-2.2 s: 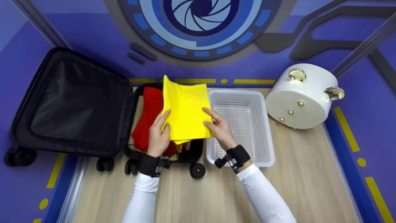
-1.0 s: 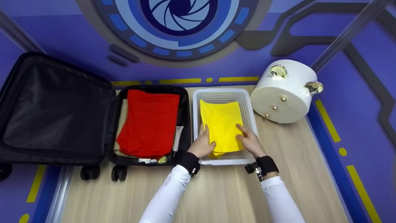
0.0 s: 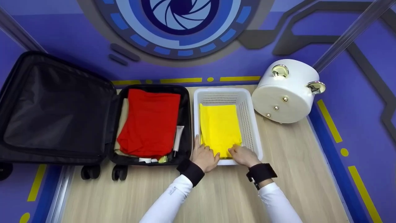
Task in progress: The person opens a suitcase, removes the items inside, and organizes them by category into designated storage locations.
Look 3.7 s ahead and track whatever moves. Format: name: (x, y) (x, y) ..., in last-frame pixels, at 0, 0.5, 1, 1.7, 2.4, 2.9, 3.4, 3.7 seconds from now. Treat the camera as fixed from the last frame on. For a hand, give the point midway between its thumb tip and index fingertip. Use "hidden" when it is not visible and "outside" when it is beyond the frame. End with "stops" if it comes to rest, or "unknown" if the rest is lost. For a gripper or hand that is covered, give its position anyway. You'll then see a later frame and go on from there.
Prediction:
red folded cloth: (150, 122) (150, 122) (150, 122) (153, 121) (156, 120) (157, 123) (157, 123) (162, 122)
left hand: (216, 155) (209, 146) (154, 126) (137, 130) (139, 119) (142, 127) (146, 128) (149, 119)
right hand: (232, 150) (231, 140) (192, 135) (173, 136) (172, 133) (175, 132) (174, 132) (182, 126)

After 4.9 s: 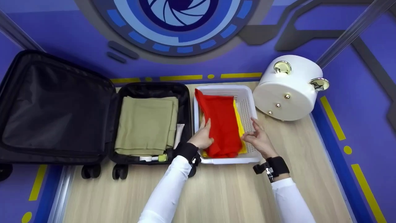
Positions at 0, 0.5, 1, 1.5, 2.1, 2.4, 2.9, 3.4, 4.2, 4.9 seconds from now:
left hand: (213, 129) (218, 137) (219, 136) (219, 149) (217, 146) (188, 128) (136, 125) (140, 126) (141, 126) (131, 114)
right hand: (248, 130) (235, 143) (243, 138) (236, 149) (233, 149) (224, 138) (176, 128) (170, 132) (168, 132) (173, 126)

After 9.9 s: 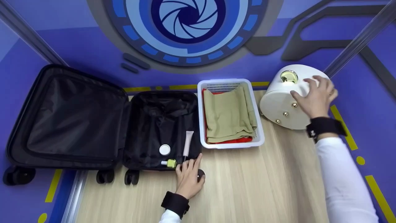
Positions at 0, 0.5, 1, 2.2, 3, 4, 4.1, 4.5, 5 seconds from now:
white round drawer organizer with gold ears: (296, 97) (296, 98) (304, 120) (307, 164) stops
left hand: (204, 167) (204, 166) (204, 166) (206, 164) (283, 167) (270, 179) (266, 180) (262, 182) (216, 147)
right hand: (298, 92) (303, 98) (310, 119) (310, 165) (313, 156) stops

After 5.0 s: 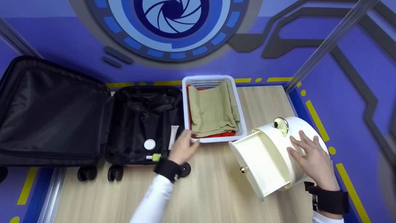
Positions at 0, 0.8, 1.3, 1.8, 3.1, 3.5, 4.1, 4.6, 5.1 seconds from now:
pale pink cosmetic tube: (173, 136) (171, 119) (170, 110) (221, 113) (260, 182) (259, 179) (259, 179) hidden hidden
left hand: (201, 141) (178, 135) (174, 116) (227, 116) (267, 168) (243, 161) (247, 172) (263, 163) (263, 162)

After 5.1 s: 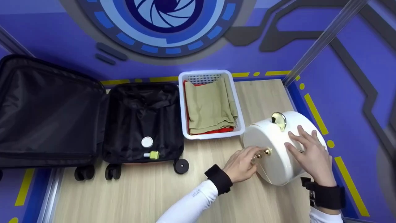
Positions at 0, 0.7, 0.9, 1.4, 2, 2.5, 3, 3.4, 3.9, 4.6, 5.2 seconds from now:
small round white jar: (147, 142) (147, 142) (147, 142) (147, 142) (147, 142) (147, 142) (147, 142) hidden hidden (180, 111) (246, 149)
left hand: (261, 158) (261, 158) (260, 159) (258, 162) (239, 172) (233, 170) (176, 129) (155, 137) (154, 139) (185, 110) (253, 150)

